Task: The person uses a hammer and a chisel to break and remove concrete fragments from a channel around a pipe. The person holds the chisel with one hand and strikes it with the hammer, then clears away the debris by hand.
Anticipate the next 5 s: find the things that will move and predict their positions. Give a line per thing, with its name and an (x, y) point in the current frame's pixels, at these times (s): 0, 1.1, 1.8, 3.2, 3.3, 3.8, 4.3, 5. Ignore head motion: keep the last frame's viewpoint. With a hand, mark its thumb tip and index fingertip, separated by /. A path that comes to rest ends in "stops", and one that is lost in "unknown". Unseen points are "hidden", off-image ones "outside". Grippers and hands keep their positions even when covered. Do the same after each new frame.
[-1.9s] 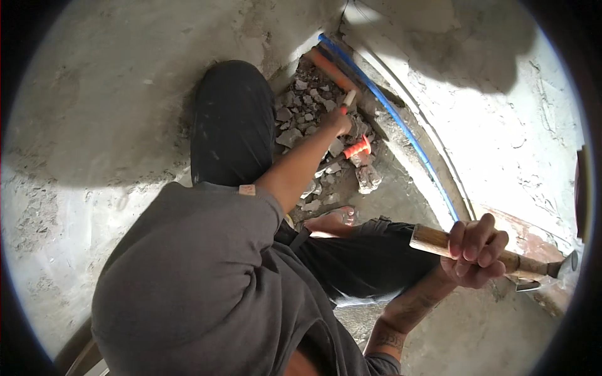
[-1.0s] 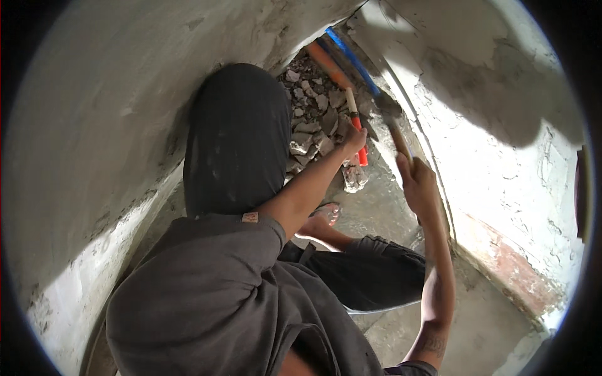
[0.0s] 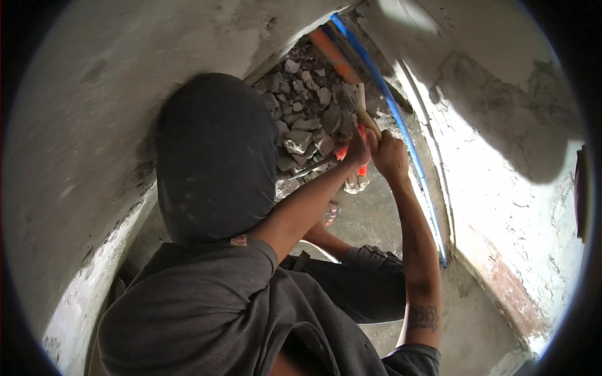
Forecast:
wooden-handled claw hammer: (370, 122) (372, 114) (364, 124) (411, 123) (421, 124) (401, 129) (397, 132) (362, 137)
orange-handled paintbrush: (362, 131) (352, 122) (346, 85) (345, 92) (346, 92) (348, 100) (351, 106) (335, 96)
left hand: (371, 139)/(363, 128) (352, 127)/(345, 121) (345, 98)/(343, 86) (346, 95)/(350, 84) (344, 95)/(348, 83) (347, 101)/(349, 94) (351, 107)/(349, 101) (336, 95)/(338, 89)
right hand: (369, 134)/(384, 144) (370, 125)/(378, 136) (365, 137)/(368, 150) (399, 118)/(399, 130) (403, 122)/(406, 127) (407, 133)/(380, 147) (401, 131)/(382, 151) (353, 144)/(352, 156)

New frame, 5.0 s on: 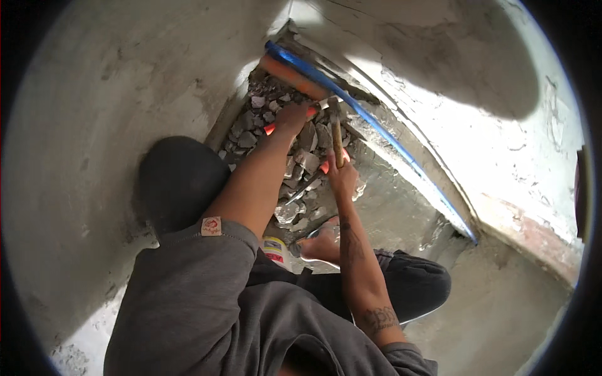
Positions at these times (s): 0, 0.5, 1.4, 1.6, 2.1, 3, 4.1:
wooden-handled claw hammer: (338, 144) (327, 185) (336, 132) (333, 127) (314, 125) (322, 124) (332, 122)
orange-handled paintbrush: (303, 115) (307, 111) (344, 140) (344, 141) (342, 136) (344, 135) (348, 135)
left hand: (303, 113)/(304, 107) (311, 117)/(301, 114) (345, 134)/(350, 138) (342, 134)/(350, 141) (333, 126)/(344, 125) (345, 126)/(355, 130) (355, 125)/(362, 129)
right hand: (330, 153)/(336, 165) (327, 189)/(321, 203) (340, 143)/(364, 149) (336, 136)/(360, 141) (320, 134)/(343, 133) (320, 136)/(340, 130) (325, 130)/(351, 135)

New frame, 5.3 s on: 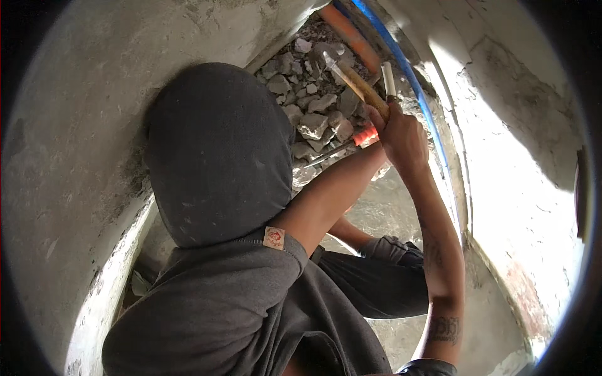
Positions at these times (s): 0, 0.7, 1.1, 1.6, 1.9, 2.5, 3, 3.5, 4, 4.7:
wooden-handled claw hammer: (369, 94) (365, 94) (384, 93) (373, 99) (380, 87) (401, 99) (371, 90) (377, 102) (418, 185) (456, 166)
orange-handled paintbrush: (391, 99) (386, 98) (390, 108) (391, 104) (385, 106) (395, 113) (384, 104) (389, 106) (361, 81) (358, 89)
left hand: (398, 108)/(402, 113) (379, 105)/(394, 114) (393, 101)/(401, 113) (367, 110)/(395, 118) (396, 96)/(394, 112) (406, 102)/(400, 119) (394, 99)/(390, 113) (398, 101)/(410, 110) (370, 90)/(360, 84) (353, 89)/(353, 91)
right hand: (372, 110)/(392, 117) (367, 111)/(387, 118) (384, 105)/(400, 112) (383, 113)/(396, 128) (383, 102)/(400, 112) (398, 112)/(413, 119) (374, 101)/(391, 109) (380, 120)/(398, 135) (414, 206)/(418, 227) (457, 183)/(427, 204)

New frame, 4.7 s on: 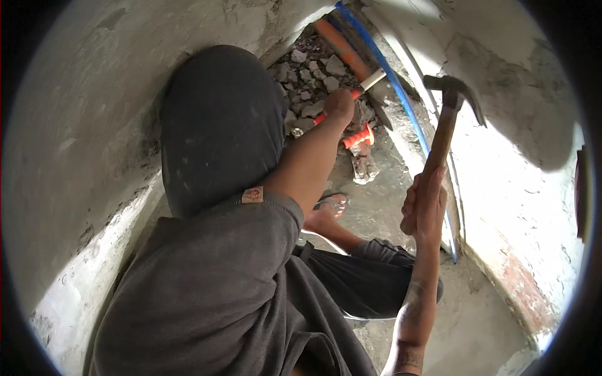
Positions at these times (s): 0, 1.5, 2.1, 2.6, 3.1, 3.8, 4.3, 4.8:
wooden-handled claw hammer: (438, 150) (356, 117) (469, 204) (494, 244) (497, 252) (502, 262) (481, 256) (506, 248)
orange-handled paintbrush: (350, 97) (334, 68) (328, 58) (331, 65) (324, 56) (342, 77) (308, 30) (342, 88)
left hand: (345, 97)/(345, 99) (332, 75)/(323, 71) (329, 67)/(320, 63) (343, 66)/(330, 69) (337, 49)/(328, 63) (356, 69)/(345, 82) (322, 21)/(317, 26) (349, 78)/(348, 91)
right hand: (440, 165)/(415, 190) (346, 130)/(348, 141) (455, 219)/(449, 229) (482, 240)/(466, 247) (493, 247)/(471, 248) (514, 249)/(487, 260) (485, 260)/(465, 252) (506, 245)/(481, 246)

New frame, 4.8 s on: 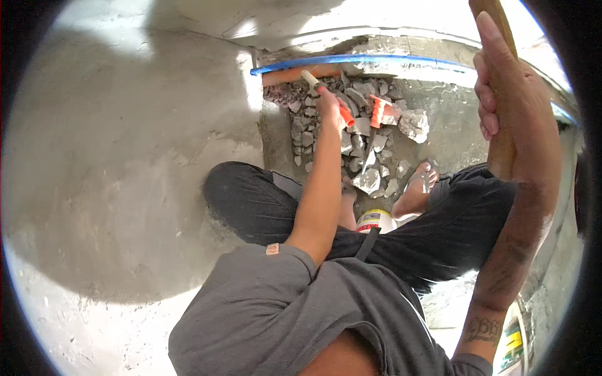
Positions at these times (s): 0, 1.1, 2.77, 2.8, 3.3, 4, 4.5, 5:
wooden-handled claw hammer: (499, 33) (489, 36) (448, 60) (450, 61) (447, 62) (439, 57) (447, 63) (448, 65)
orange-handled paintbrush: (328, 98) (313, 86) (366, 144) (367, 143) (367, 140) (379, 110) (373, 123) (366, 132)
left hand: (323, 88)/(333, 95) (310, 72)/(314, 74) (359, 167)/(360, 157) (359, 166)/(360, 154) (361, 160)/(361, 145) (369, 120)/(378, 106) (373, 133)/(368, 119) (363, 150)/(358, 138)
right hand: (479, 33)/(483, 82) (467, 28)/(476, 79) (430, 54)/(439, 68) (432, 54)/(440, 67) (434, 46)/(441, 59) (430, 37)/(431, 47) (441, 44)/(440, 53) (442, 48)/(439, 47)

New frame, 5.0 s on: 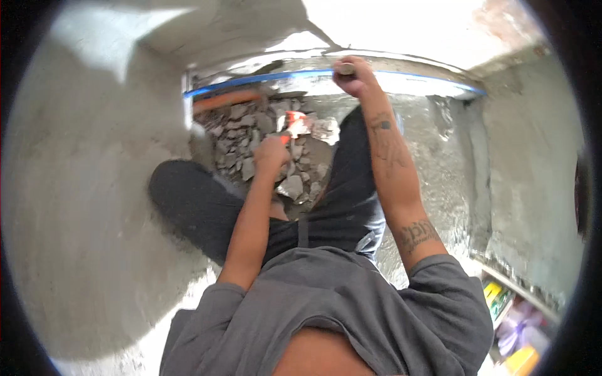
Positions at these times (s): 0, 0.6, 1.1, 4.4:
wooden-handled claw hammer: (345, 70) (356, 51) (356, 32) (344, 62)
orange-handled paintbrush: (282, 142) (284, 143) (278, 140) (226, 117)
left hand: (281, 157)/(275, 149) (282, 152)/(277, 147) (284, 145)/(282, 146) (233, 126)/(226, 129)
right hand: (340, 58)/(338, 59) (347, 42)/(356, 49) (352, 28)/(383, 31) (348, 20)/(363, 10)

